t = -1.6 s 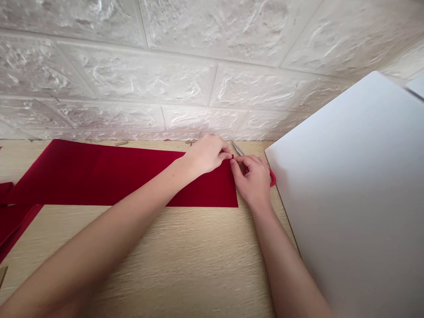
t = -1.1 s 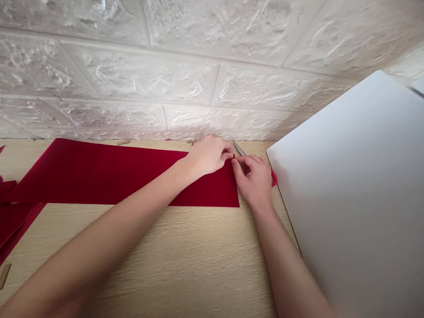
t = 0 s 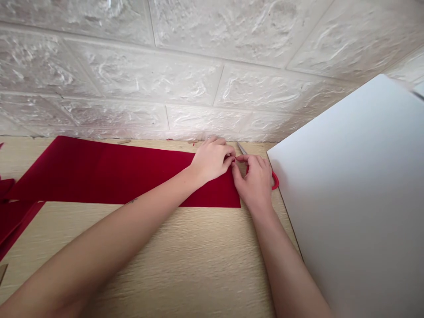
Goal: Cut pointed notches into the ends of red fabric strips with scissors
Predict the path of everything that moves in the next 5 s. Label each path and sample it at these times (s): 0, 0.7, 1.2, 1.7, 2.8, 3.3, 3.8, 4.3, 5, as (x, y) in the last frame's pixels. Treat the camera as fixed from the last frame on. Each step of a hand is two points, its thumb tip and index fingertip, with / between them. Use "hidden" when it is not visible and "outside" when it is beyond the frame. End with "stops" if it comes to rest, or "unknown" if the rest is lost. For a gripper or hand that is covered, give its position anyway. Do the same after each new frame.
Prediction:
red fabric strip: (133, 172) (131, 172) (129, 172) (133, 174) (151, 177) stops
left hand: (231, 156)/(232, 159) (230, 155)/(230, 148) (224, 151)/(228, 146) (235, 190)/(237, 167) (92, 169)/(82, 141) (82, 163)/(62, 140) (83, 163)/(61, 139) (84, 163)/(61, 139) (80, 163)/(55, 139)
right hand: (235, 164)/(236, 161) (266, 151)/(246, 136) (261, 150)/(242, 135) (253, 153)/(239, 135) (235, 153)/(226, 140) (234, 152)/(225, 142) (238, 154)/(226, 142) (239, 154)/(225, 142) (259, 151)/(232, 140)

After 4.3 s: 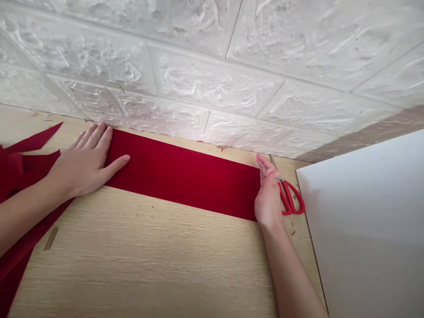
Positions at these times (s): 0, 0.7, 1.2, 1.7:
left hand: (127, 152)/(109, 127) (124, 152)/(105, 125) (118, 170)/(122, 163) unknown
right hand: (276, 170)/(258, 154) (299, 172)/(266, 153) (239, 198)/(236, 195) (205, 215)/(212, 200)

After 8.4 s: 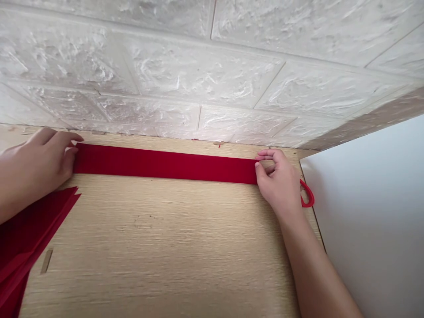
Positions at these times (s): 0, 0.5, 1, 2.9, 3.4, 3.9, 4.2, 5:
right hand: (258, 164)/(257, 156) (257, 164)/(253, 158) (258, 164)/(252, 159) stops

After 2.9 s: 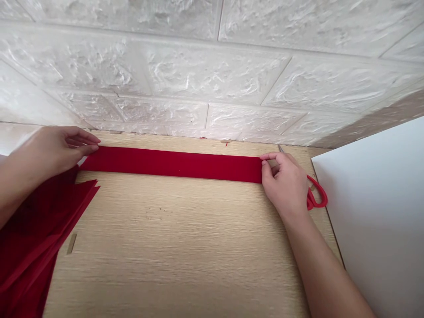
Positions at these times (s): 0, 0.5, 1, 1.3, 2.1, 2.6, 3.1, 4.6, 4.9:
red fabric strip: (177, 163) (173, 164) (171, 162) (174, 165) (172, 164) (172, 164) (173, 162) (174, 162) (167, 162)
left hand: (96, 148)/(97, 148) (91, 138)/(88, 143) (221, 206)/(220, 168) (170, 180)/(167, 154) (138, 162)/(120, 142) (136, 163)/(119, 141) (254, 165)/(249, 160) (264, 167)/(263, 158) (260, 162)/(257, 170)
right hand: (266, 163)/(260, 160) (267, 164)/(259, 161) (268, 163)/(259, 160) (268, 163)/(260, 160) (268, 164)/(260, 160) (268, 164)/(260, 159) (267, 164)/(260, 159) (274, 168)/(273, 166) (269, 167)/(268, 166)

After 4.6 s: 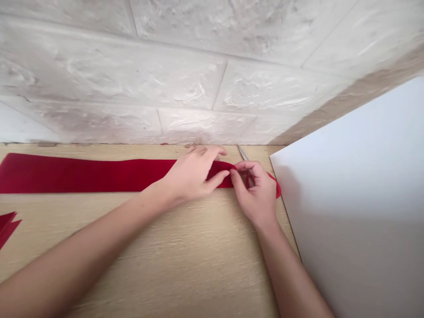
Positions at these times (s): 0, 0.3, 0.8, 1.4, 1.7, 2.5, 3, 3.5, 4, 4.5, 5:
red fabric strip: (123, 176) (110, 177) (108, 180) (106, 182) (107, 182) (107, 182) (107, 183) (110, 184) stops
left hand: (223, 170)/(224, 160) (219, 165)/(219, 173) (221, 163)/(224, 169) (220, 163)/(225, 167) (219, 164)/(224, 168) (222, 162)/(224, 171) (220, 159)/(222, 168) (222, 164)/(224, 172) (223, 165)/(223, 174) stops

